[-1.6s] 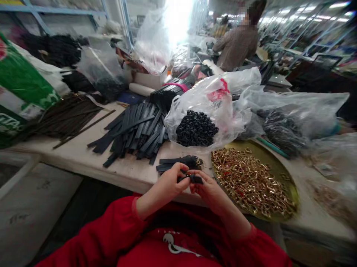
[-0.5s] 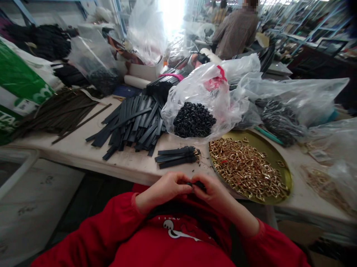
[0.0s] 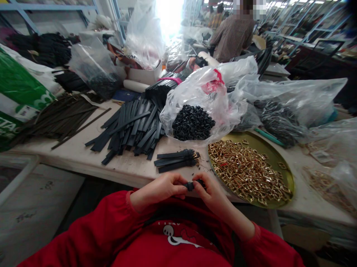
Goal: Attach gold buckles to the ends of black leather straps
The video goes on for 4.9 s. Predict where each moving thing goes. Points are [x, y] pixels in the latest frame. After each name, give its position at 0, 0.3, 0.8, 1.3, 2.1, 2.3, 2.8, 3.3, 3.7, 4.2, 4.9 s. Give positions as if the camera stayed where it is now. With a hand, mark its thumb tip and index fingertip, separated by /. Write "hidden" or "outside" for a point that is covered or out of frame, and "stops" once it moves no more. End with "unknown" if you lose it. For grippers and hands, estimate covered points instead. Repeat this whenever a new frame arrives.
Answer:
black leather strap with gold buckle: [190, 186] [188, 177] [177, 169] [174, 169] hidden hidden hidden hidden hidden hidden hidden
black leather strap: hidden hidden [133, 132] [141, 131] [177, 150] [184, 161] [192, 173] [188, 164] [191, 169] [188, 164] [186, 164]
gold buckle: hidden hidden hidden hidden hidden hidden hidden hidden [210, 155] [206, 158] [193, 169]
small black keeper loop: hidden hidden hidden hidden [189, 149] [187, 161] [186, 177] hidden hidden hidden hidden
left hand: [189, 190]/[189, 190] [192, 182]/[193, 184] [142, 144]/[137, 144] [140, 137]/[135, 136] [177, 151]/[177, 159] [186, 164]/[185, 174] [185, 180]/[189, 172] [184, 171]/[186, 173] [188, 176]/[189, 178] [189, 170]/[187, 175] [191, 170]/[188, 175]
right hand: [194, 184]/[192, 184] [192, 178]/[189, 177] [191, 171]/[196, 162] [204, 152]/[206, 144] [191, 145]/[186, 143] [187, 162]/[185, 159] [189, 174]/[190, 163] [215, 157]/[216, 158] [212, 155]/[214, 157] [206, 158]/[207, 161] [190, 171]/[192, 168]

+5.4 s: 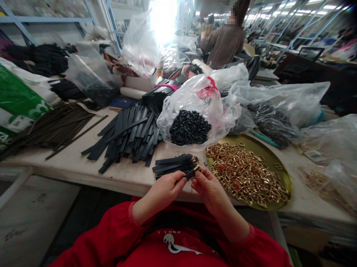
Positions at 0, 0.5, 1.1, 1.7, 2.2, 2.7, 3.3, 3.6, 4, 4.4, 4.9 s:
black leather strap: [189, 175] [187, 180] [187, 183] [184, 167] [180, 162] [181, 166] [183, 176] [179, 179] [180, 183] [184, 184] [187, 200]
gold buckle: [196, 168] [188, 177] [184, 183] [193, 162] hidden hidden hidden hidden [190, 180] [199, 178] [203, 197]
small black keeper loop: hidden hidden hidden hidden [199, 136] [188, 162] [190, 177] [184, 179] [186, 181] [188, 183] hidden
left hand: [187, 180]/[188, 187] [188, 185]/[189, 186] [187, 186]/[183, 192] [184, 171]/[186, 173] [180, 164]/[181, 166] [182, 167]/[183, 171] [183, 179]/[184, 172] [185, 179]/[181, 172] [186, 182]/[182, 181] [188, 190]/[192, 184] [190, 206]/[196, 201]
right hand: [197, 172]/[198, 171] [190, 180]/[190, 178] [188, 183]/[190, 183] [200, 143]/[199, 146] [199, 135]/[198, 136] [190, 156]/[185, 160] [197, 170]/[190, 176] [187, 177]/[182, 179] [187, 183]/[191, 185] [191, 179]/[193, 176] [192, 196]/[193, 199]

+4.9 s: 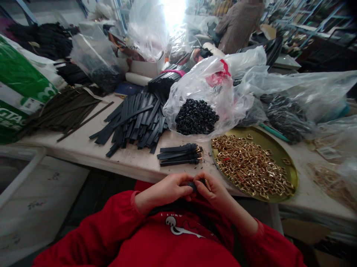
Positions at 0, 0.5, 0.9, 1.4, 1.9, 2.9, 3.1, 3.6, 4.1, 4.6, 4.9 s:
black leather strap: [190, 185] [192, 191] [191, 185] [189, 160] [176, 163] hidden hidden hidden hidden hidden hidden
black leather strap: hidden hidden hidden hidden [148, 127] [175, 160] [170, 158] [182, 141] [191, 158] [192, 152] [192, 150]
gold buckle: [206, 183] [204, 175] [203, 169] [202, 162] hidden hidden hidden hidden hidden hidden hidden
small black keeper loop: hidden hidden hidden hidden hidden hidden [200, 128] [196, 130] [191, 157] hidden hidden
left hand: [193, 191]/[199, 186] [192, 197]/[199, 188] [191, 188]/[193, 188] [192, 165]/[190, 165] [149, 137]/[147, 136] [181, 157]/[184, 161] [180, 145]/[184, 148] [183, 145]/[186, 148] [189, 160]/[189, 164] [188, 156]/[189, 161] [193, 153]/[190, 160]
right hand: [195, 182]/[196, 184] [196, 188]/[195, 191] [196, 181]/[193, 183] [194, 160]/[193, 158] [191, 155]/[193, 150] [190, 139]/[193, 148] [201, 130]/[201, 131] [197, 130]/[200, 134] [191, 159]/[193, 155] [226, 142]/[226, 144] [225, 141]/[226, 144]

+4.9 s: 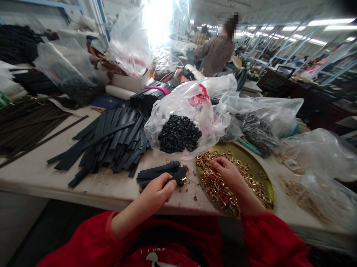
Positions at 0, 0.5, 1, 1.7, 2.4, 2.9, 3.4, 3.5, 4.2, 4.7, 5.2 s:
black leather strap: [176, 177] [171, 182] [170, 194] [172, 196] [173, 198] [173, 197] [174, 198] [174, 199] [172, 197] [170, 202] [171, 204]
gold buckle: [210, 162] [178, 186] [181, 185] [174, 193] [171, 202] [169, 202] [170, 201] [170, 202] [170, 204] [171, 204] [173, 207]
left hand: [176, 181]/[174, 190] [176, 188]/[175, 188] [168, 200]/[166, 208] [173, 202]/[173, 207] [174, 205]/[172, 214] [171, 203]/[168, 211] [171, 204]/[167, 210] [172, 204]/[168, 208] [167, 202]/[167, 211] [171, 206]/[169, 216] [170, 207]/[170, 217]
right hand: [210, 162]/[211, 165] [181, 183]/[178, 189] [183, 189]/[186, 181] [177, 195]/[179, 194] [177, 198]/[174, 200] [170, 207]/[171, 199] [172, 206]/[173, 200] [172, 208]/[172, 201] [174, 196]/[172, 200] [175, 198]/[175, 204] [174, 206]/[176, 206]

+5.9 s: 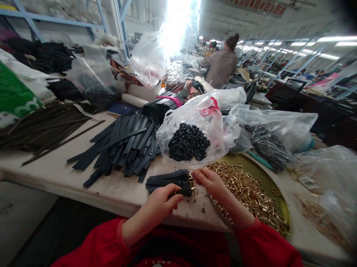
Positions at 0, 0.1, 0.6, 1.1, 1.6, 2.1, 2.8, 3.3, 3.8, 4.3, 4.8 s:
black leather strap: [179, 192] [178, 185] [177, 178] [182, 207] [179, 210] [178, 206] [181, 222] [182, 224] [181, 224] [183, 221] [182, 201]
gold buckle: [191, 189] [191, 184] [188, 197] [184, 214] [189, 205] [193, 198] [194, 209] [195, 218] [194, 218] [199, 218] [196, 208]
small black keeper loop: hidden [198, 157] [192, 171] [188, 203] [185, 211] [184, 205] hidden hidden hidden hidden hidden
left hand: [182, 196]/[183, 195] [181, 187]/[180, 189] [180, 179]/[180, 183] [185, 212]/[188, 199] [185, 212]/[179, 204] [182, 212]/[183, 207] [183, 227]/[189, 219] [185, 229]/[182, 247] [185, 228]/[178, 246] [185, 221]/[177, 238] [187, 205]/[182, 219]
right hand: [194, 172]/[191, 177] [198, 158]/[197, 161] [194, 167]/[195, 173] [190, 202]/[189, 198] [190, 212]/[182, 206] [188, 200]/[193, 200] [186, 218]/[185, 219] [188, 217]/[186, 218] [187, 219]/[184, 220] [190, 216]/[184, 213] [185, 201]/[179, 194]

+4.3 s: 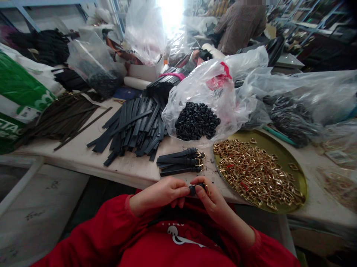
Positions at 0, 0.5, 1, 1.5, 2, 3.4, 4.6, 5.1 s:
black leather strap: [191, 191] [189, 174] [177, 171] [175, 174] [175, 174] hidden hidden hidden
black leather strap: hidden hidden [158, 126] [141, 141] [164, 158] [170, 175] [196, 173] [194, 167]
gold buckle: [205, 188] [203, 180] hidden hidden hidden hidden hidden hidden
small black keeper loop: hidden hidden hidden hidden hidden [205, 134] [195, 174] hidden
left hand: [192, 190]/[185, 203] [194, 177]/[190, 189] [164, 139]/[156, 137] [133, 140]/[130, 143] [138, 153]/[134, 156] [181, 157]/[185, 153] [195, 176]/[194, 165] [193, 169]/[191, 178]
right hand: [197, 186]/[192, 185] [192, 174]/[186, 169] [192, 151]/[193, 145] [188, 154]/[192, 144] [198, 158]/[192, 160] [206, 137]/[205, 135] [191, 180]/[192, 172] [223, 152]/[225, 154]

